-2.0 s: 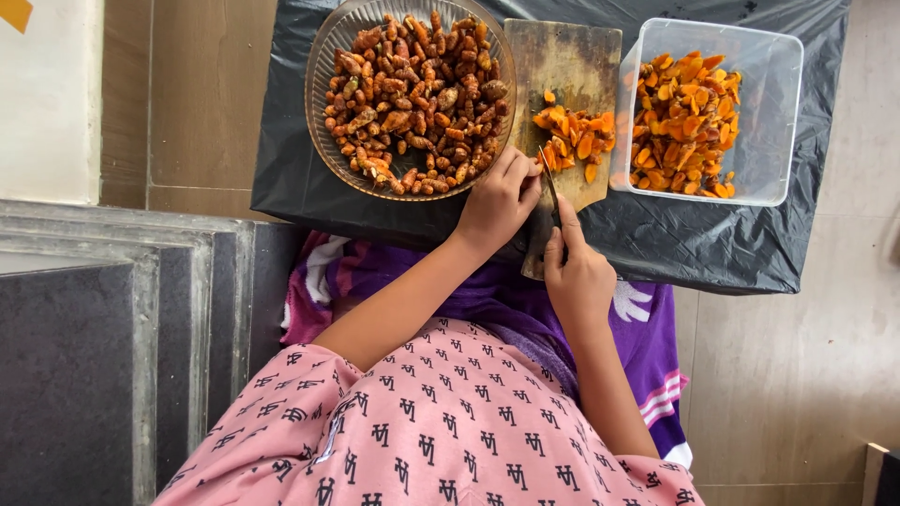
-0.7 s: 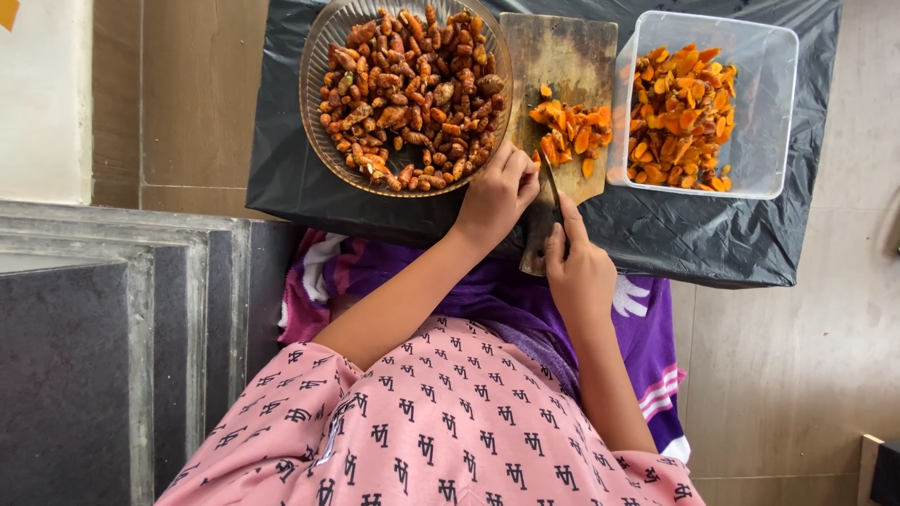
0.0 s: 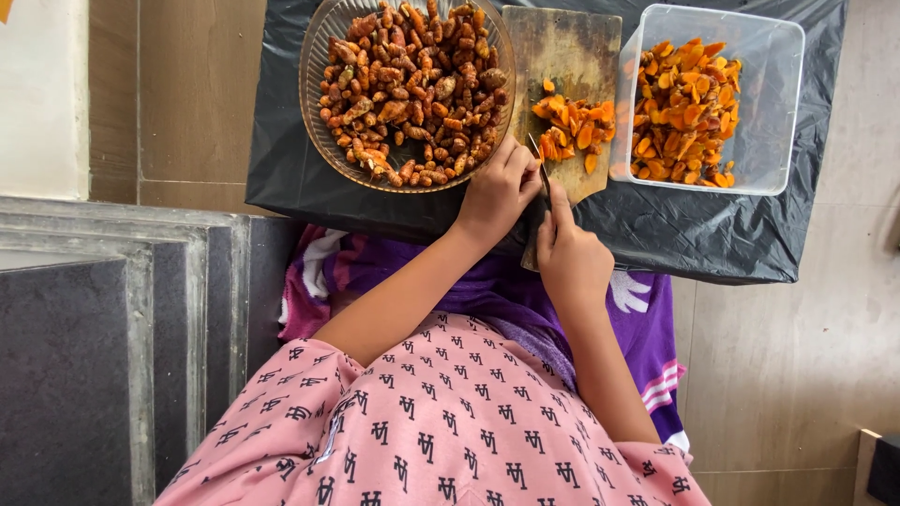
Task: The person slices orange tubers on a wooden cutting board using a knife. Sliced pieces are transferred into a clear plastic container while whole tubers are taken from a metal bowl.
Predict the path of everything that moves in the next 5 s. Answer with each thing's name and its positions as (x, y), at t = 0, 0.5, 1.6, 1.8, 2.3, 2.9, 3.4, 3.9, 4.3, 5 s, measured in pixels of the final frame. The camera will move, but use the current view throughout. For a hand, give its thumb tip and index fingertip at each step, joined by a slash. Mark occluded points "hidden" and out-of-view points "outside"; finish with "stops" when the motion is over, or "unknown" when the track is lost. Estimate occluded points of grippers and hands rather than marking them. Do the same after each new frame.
small black-handled knife: (544, 180) (568, 188) (573, 173) (572, 172) (579, 170) (574, 168) stops
small orange tuber: (536, 155) (545, 158) (550, 183) (552, 185) (462, 109) (410, 102) (406, 95) hidden hidden hidden
left hand: (534, 165)/(528, 175) (541, 162)/(533, 173) (552, 184)/(549, 184) (553, 185)/(551, 188) (448, 114)/(461, 111) (398, 114)/(409, 106) (395, 111)/(409, 98) (389, 82)/(407, 37) (382, 116)/(413, 86) (376, 81)/(395, 73)
right hand: (549, 218)/(554, 178) (570, 222)/(575, 188) (576, 192)/(588, 178) (577, 194)/(586, 182) (583, 189)/(592, 181) (578, 189)/(588, 179) stops

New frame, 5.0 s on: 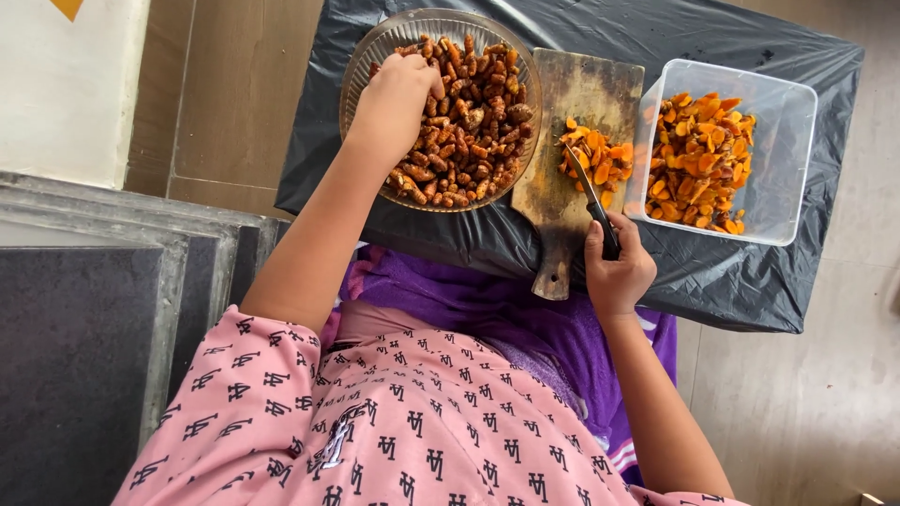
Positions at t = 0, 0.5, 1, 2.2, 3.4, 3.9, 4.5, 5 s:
small black-handled knife: (592, 201) (594, 199) (594, 197) (583, 199) (567, 205) (571, 219) (577, 214) (569, 207)
small orange tuber: hidden hidden (565, 209) (554, 186) stops
left hand: (413, 102)/(432, 97) (428, 115)/(432, 101) (562, 214)/(568, 202) (561, 195)/(549, 191) (553, 193)/(545, 190) (554, 194)/(544, 195) (555, 192)/(545, 192) (554, 193)/(549, 190)
right hand: (597, 225)/(608, 215) (598, 223)/(610, 213) (595, 217)/(606, 209) (592, 228)/(591, 195) (571, 238)/(578, 202) (576, 253)/(582, 217) (580, 253)/(590, 215) (573, 242)/(580, 206)

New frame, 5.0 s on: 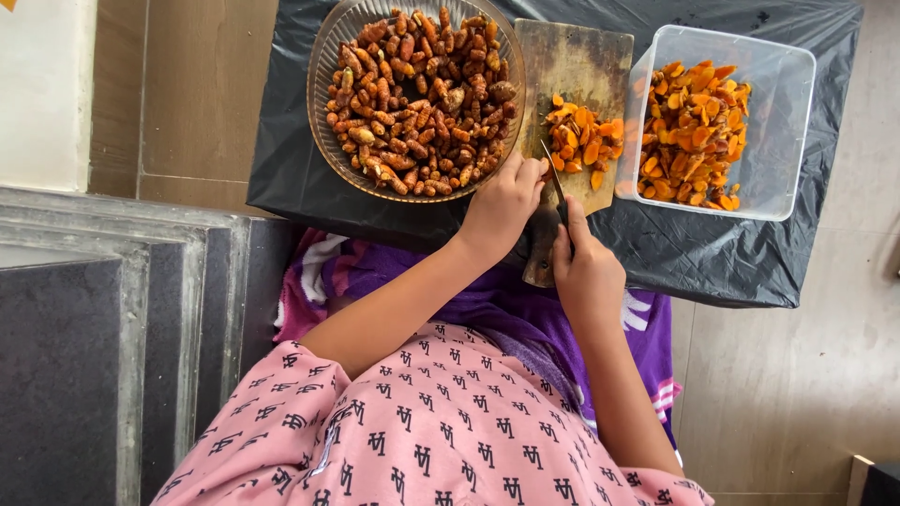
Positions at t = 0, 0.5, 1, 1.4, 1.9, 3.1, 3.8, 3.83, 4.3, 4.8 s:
small black-handled knife: (558, 193) (564, 211) (566, 198) (560, 196) (563, 213) (557, 189) (560, 210) (560, 211) (570, 203) (562, 204)
right hand: (564, 229)/(570, 191) (568, 249)/(576, 210) (570, 234)/(577, 195) (566, 236)/(572, 196) (567, 251)/(573, 210) (560, 229)/(566, 189) (562, 248)/(570, 209) (563, 251)/(571, 211) (574, 242)/(581, 200) (566, 240)/(570, 201)

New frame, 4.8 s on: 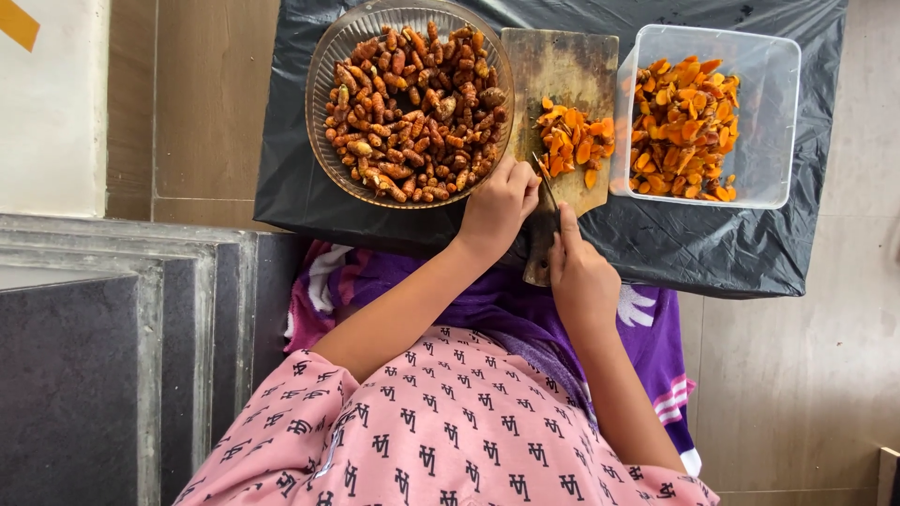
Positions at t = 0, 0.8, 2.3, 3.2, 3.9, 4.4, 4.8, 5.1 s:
small black-handled knife: (553, 202) (553, 213) (563, 183) (564, 182) (558, 192) (555, 188) stops
small orange tuber: (536, 171) (475, 143) hidden hidden hidden hidden hidden hidden
small orange tuber: hidden hidden (398, 169) (472, 141) (539, 186) (539, 176) stops
left hand: (529, 178)/(523, 191) (467, 154)/(480, 152) (387, 170)/(392, 162) (464, 152)/(475, 137) (537, 195)/(537, 187) (535, 185)/(541, 175) (539, 179)/(537, 179) (532, 181)/(541, 172)
right hand: (559, 237)/(560, 200) (562, 240)/(561, 205) (570, 203)/(576, 172) (570, 203)/(577, 170) (566, 224)/(566, 189) (563, 221)/(565, 190) (566, 214)/(570, 182) (564, 215)/(567, 180)

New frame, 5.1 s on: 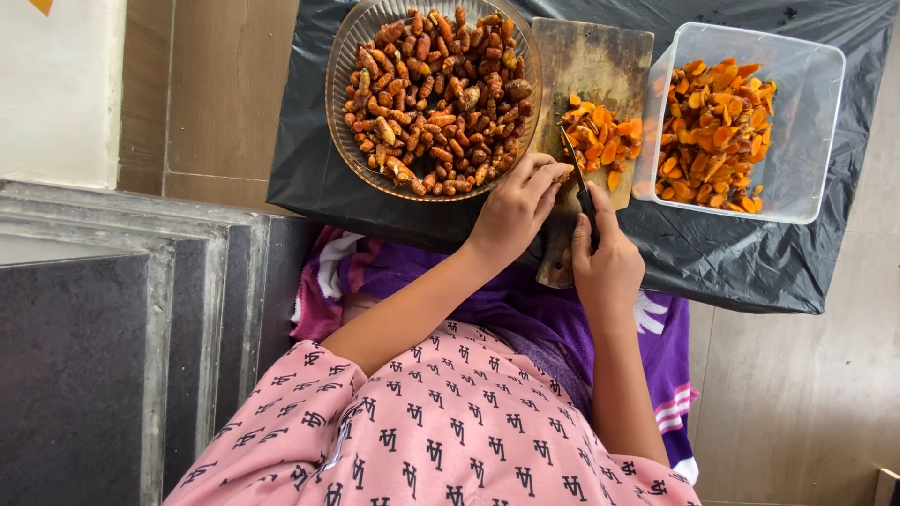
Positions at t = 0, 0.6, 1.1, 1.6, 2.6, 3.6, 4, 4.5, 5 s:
small black-handled knife: (581, 184) (581, 187) (583, 187) (580, 188) (576, 195) (575, 211) (580, 187) (574, 190) (570, 189)
left hand: (556, 181)/(566, 173) (546, 189)/(556, 176) (556, 184)/(552, 185) (564, 183)/(560, 183) (561, 177)/(551, 170) stops
right hand: (585, 218)/(591, 183) (586, 218)/(591, 185) (591, 221)/(594, 185) (588, 218)/(588, 183) (581, 228)/(588, 191) (580, 246)/(584, 205) (582, 224)/(589, 183) (577, 230)/(584, 187) (574, 228)/(577, 190)

